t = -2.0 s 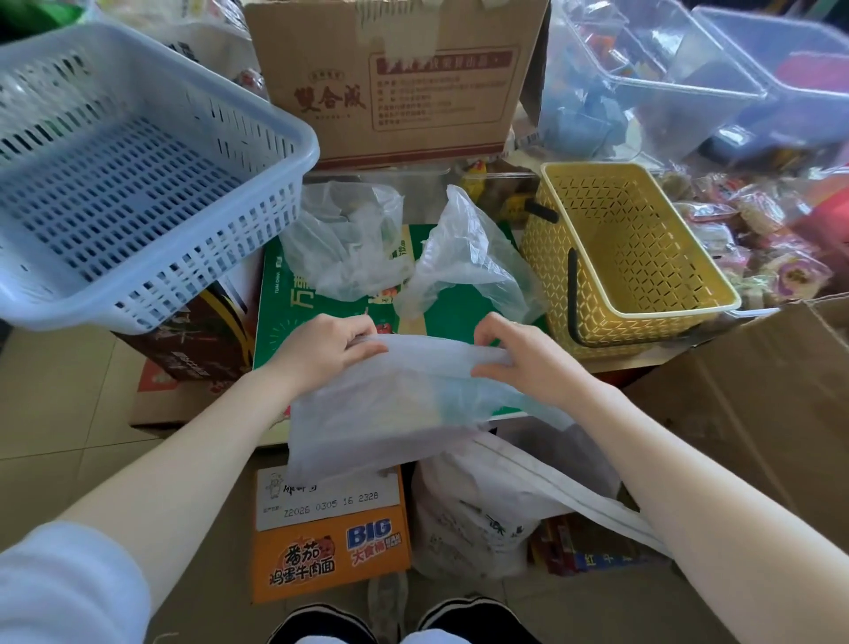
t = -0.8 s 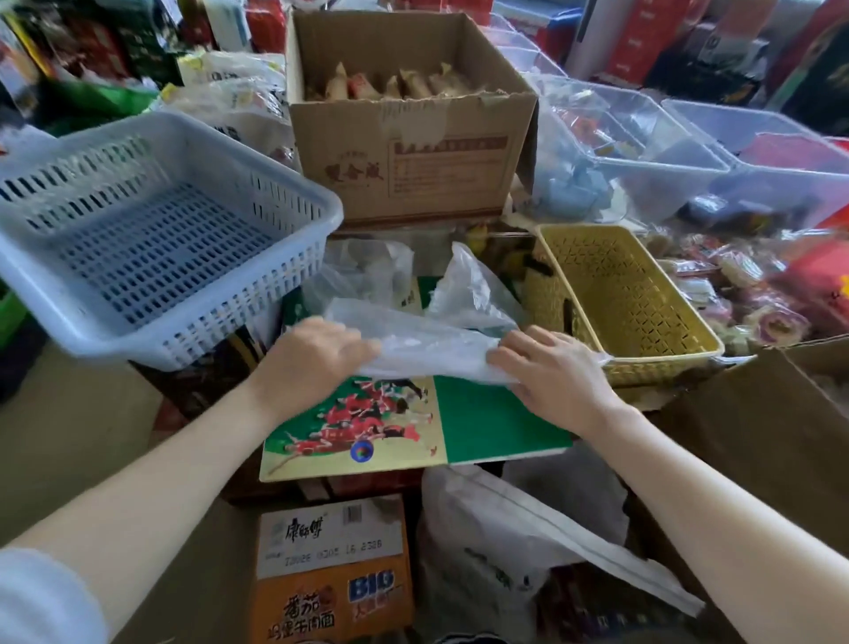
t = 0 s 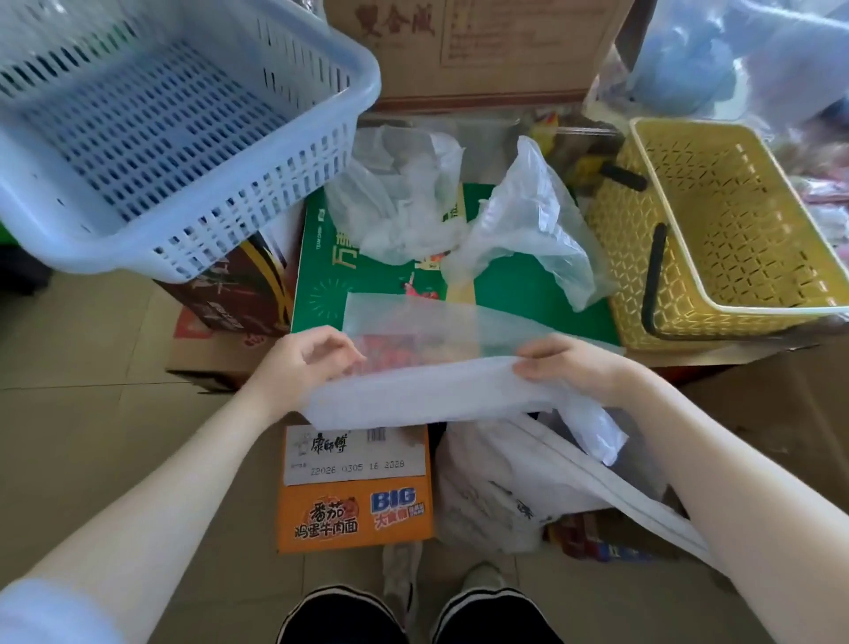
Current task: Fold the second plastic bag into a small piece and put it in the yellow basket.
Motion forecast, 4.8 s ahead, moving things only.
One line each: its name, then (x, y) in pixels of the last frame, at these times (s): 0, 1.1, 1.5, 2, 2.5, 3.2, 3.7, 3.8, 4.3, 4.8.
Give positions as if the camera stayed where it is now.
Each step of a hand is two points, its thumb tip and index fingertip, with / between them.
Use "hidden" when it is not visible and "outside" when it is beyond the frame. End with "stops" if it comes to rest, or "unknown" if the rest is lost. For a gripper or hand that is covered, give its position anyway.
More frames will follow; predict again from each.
translucent white plastic bag: (451, 369) (451, 344) (454, 343) (451, 340) (450, 335) (458, 342) (454, 339) (457, 340) stops
left hand: (365, 351)/(364, 357) (441, 330)/(418, 293) (453, 361)/(411, 283) (498, 357)/(467, 296) (493, 402)/(497, 321) (496, 373)/(489, 322) (479, 351)/(480, 311) (482, 352)/(478, 310) (494, 373)/(494, 322) (432, 335)/(443, 309)
right hand: (510, 366)/(506, 353) (487, 313)/(496, 330) (501, 300)/(515, 311) (509, 315)/(525, 325) (581, 362)/(591, 365) (571, 335)/(584, 312) (534, 372)/(531, 375) (543, 367)/(543, 375) (522, 391)/(538, 400) (479, 339)/(491, 308)

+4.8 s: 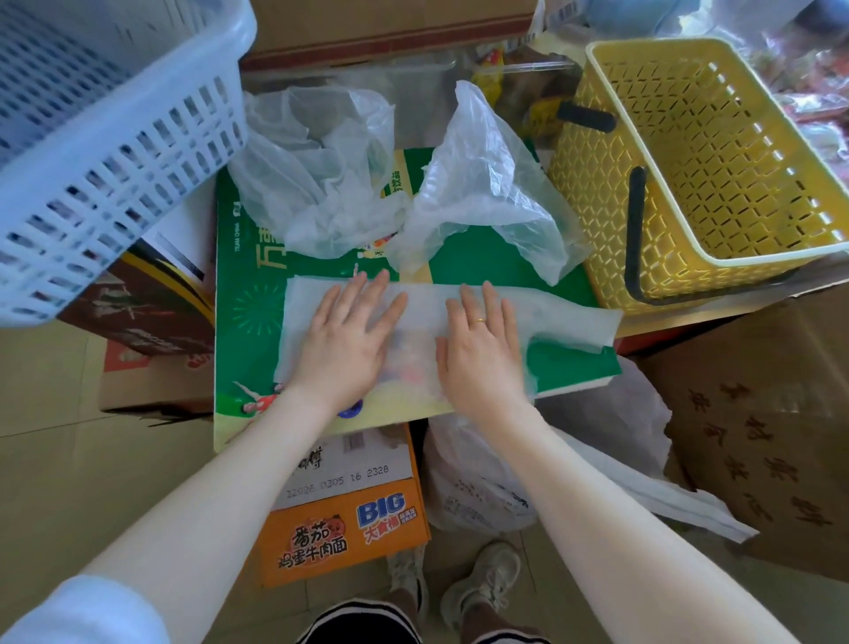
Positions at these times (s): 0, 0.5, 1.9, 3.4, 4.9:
translucent white plastic bag: (422, 339) (429, 341) (423, 375) (377, 345) (369, 346)
left hand: (386, 338)/(397, 303) (392, 369)/(396, 300) (460, 390)/(427, 332) (382, 344)/(386, 308) (393, 412)/(338, 314)
right hand: (442, 334)/(453, 295) (428, 355)/(465, 285) (493, 407)/(487, 403) (420, 305)/(434, 311) (382, 337)/(395, 306)

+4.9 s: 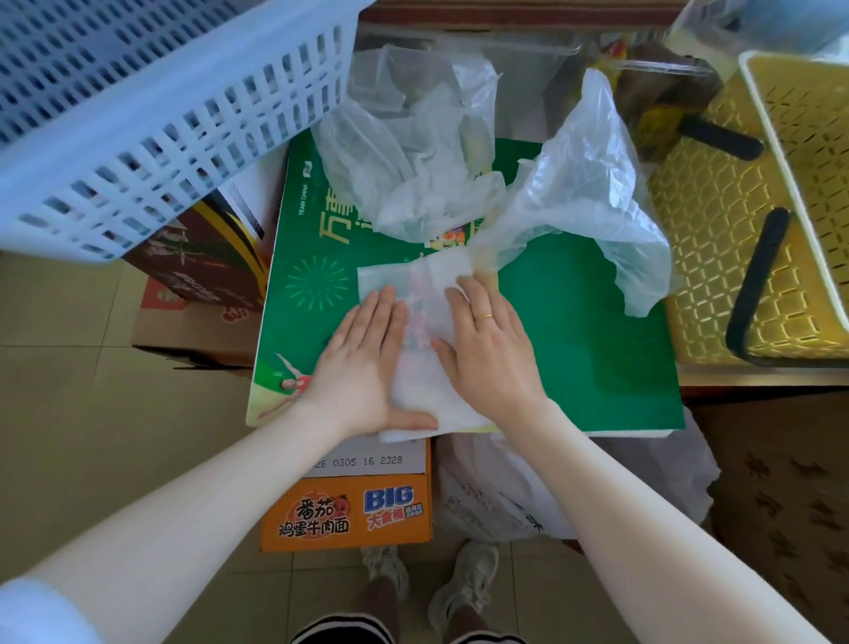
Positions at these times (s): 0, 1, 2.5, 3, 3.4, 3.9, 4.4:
translucent white plastic bag: (424, 343) (427, 344) (410, 335) (421, 334) (419, 333) (472, 340) outside
left hand: (441, 419)/(396, 301) (381, 410)/(405, 388) (417, 367)/(395, 312) (418, 377)/(396, 289) (407, 393)/(401, 289) (443, 327)/(446, 328) (810, 246)/(789, 217)
right hand: (441, 336)/(457, 304) (465, 391)/(468, 336) (444, 332)/(438, 296) (457, 339)/(463, 289) (446, 387)/(447, 350) (503, 356)/(508, 357) outside

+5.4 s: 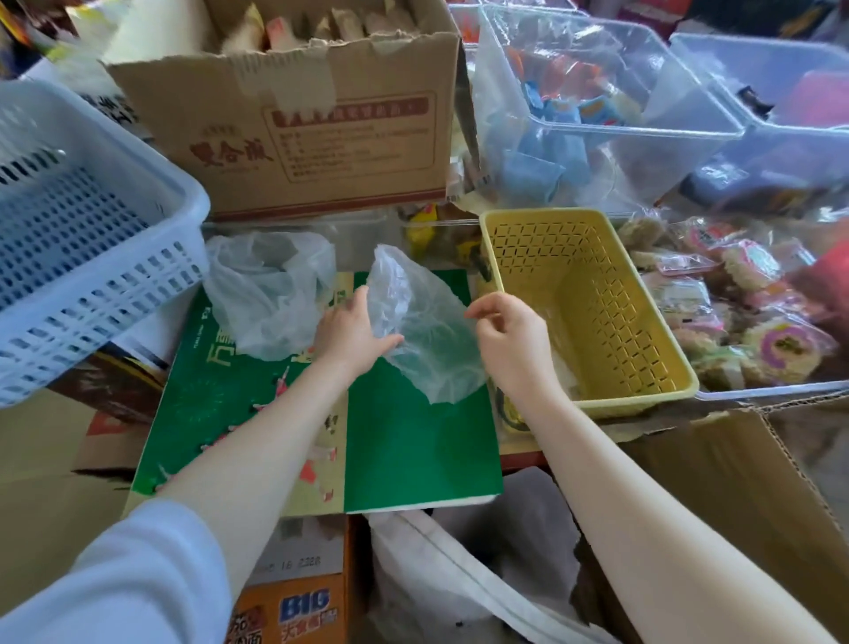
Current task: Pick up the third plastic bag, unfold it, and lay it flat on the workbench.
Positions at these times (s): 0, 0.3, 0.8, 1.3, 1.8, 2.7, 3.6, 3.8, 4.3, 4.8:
translucent white plastic bag: (422, 323) (399, 350) (325, 497) (310, 535) (299, 525) outside outside outside (440, 606) outside
left hand: (401, 333)/(362, 284) (380, 349)/(378, 349) (273, 518)/(275, 404) (202, 481)/(203, 482) (186, 610)/(198, 490) outside outside outside/(265, 626) outside outside
right hand: (487, 314)/(465, 308) (387, 382)/(403, 344) (307, 436)/(305, 446) (338, 509)/(363, 444) (251, 532)/(262, 511) outside outside (604, 639)/outside (618, 622)/outside outside

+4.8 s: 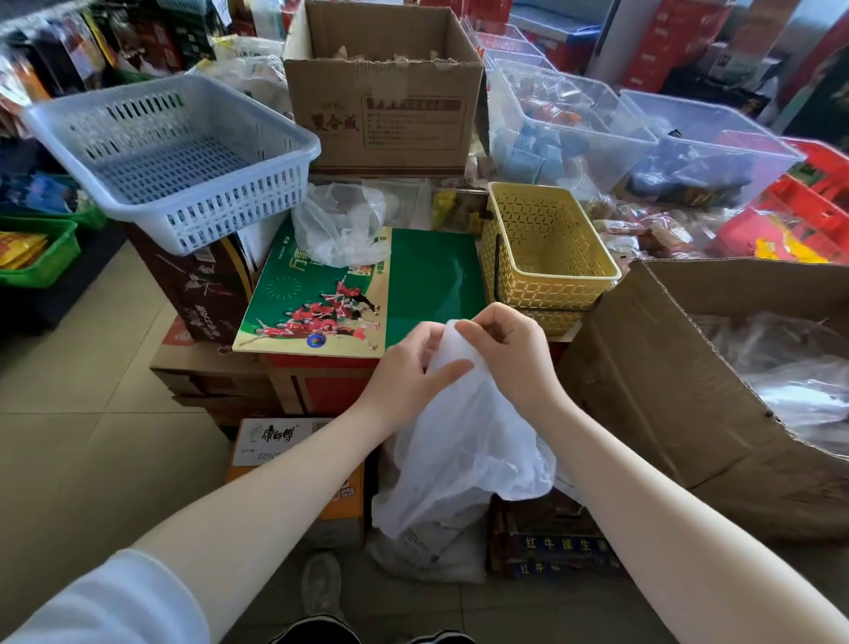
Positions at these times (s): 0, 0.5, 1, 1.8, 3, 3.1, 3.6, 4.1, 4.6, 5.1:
translucent white plastic bag: (458, 438) (404, 408) (397, 436) (413, 447) (238, 389) (232, 396) (240, 382) (261, 398) (241, 388) (277, 413)
left hand: (475, 357)/(460, 347) (389, 324)/(404, 330) (298, 380)/(304, 372) (338, 357)/(343, 365) (207, 298)/(213, 309) (194, 288)/(202, 297) (214, 348)/(207, 281) (245, 357)/(247, 351) (232, 341)/(250, 349) (272, 399)/(292, 339)
right hand: (459, 323)/(470, 339) (396, 425)/(415, 375) (477, 367)/(468, 380) (506, 416)/(492, 411) (260, 346)/(274, 338) (265, 397)/(283, 378) (313, 375)/(298, 360) (352, 381)/(359, 353) (309, 378)/(312, 384) (314, 363)/(309, 374)

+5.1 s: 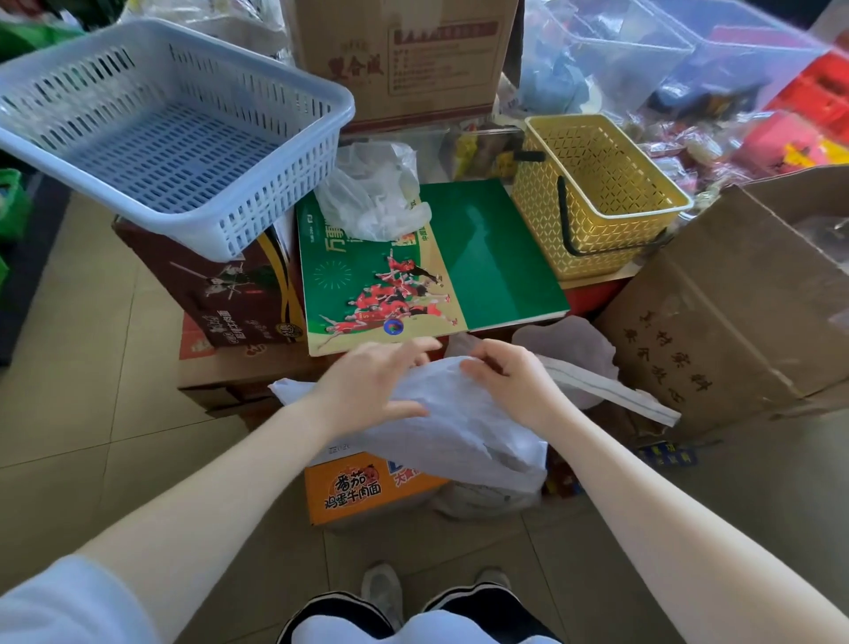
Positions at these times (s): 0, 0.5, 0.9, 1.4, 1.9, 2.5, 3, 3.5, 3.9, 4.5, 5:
translucent white plastic bag: (444, 422) (480, 426) (428, 416) (402, 430) (397, 393) (435, 385) (473, 381) (437, 382) (460, 385) (461, 386) (471, 367)
left hand: (433, 409)/(436, 341) (433, 352)/(432, 332) (408, 339)/(407, 333) (403, 382)/(390, 385) (391, 373)/(375, 379) (406, 374)/(395, 370) (456, 362)/(458, 370) (428, 329)/(424, 331) (403, 363)/(399, 371) (429, 335)/(425, 341) (506, 312)/(486, 320)
right hand: (460, 360)/(465, 374) (500, 370)/(488, 379) (489, 387)/(472, 362) (509, 360)/(535, 373) (502, 340)/(519, 305) (477, 318)/(483, 329) (527, 298)/(522, 309) (468, 353)/(443, 297) (473, 328)/(468, 331) (489, 334)/(485, 307) (493, 344)/(489, 338)

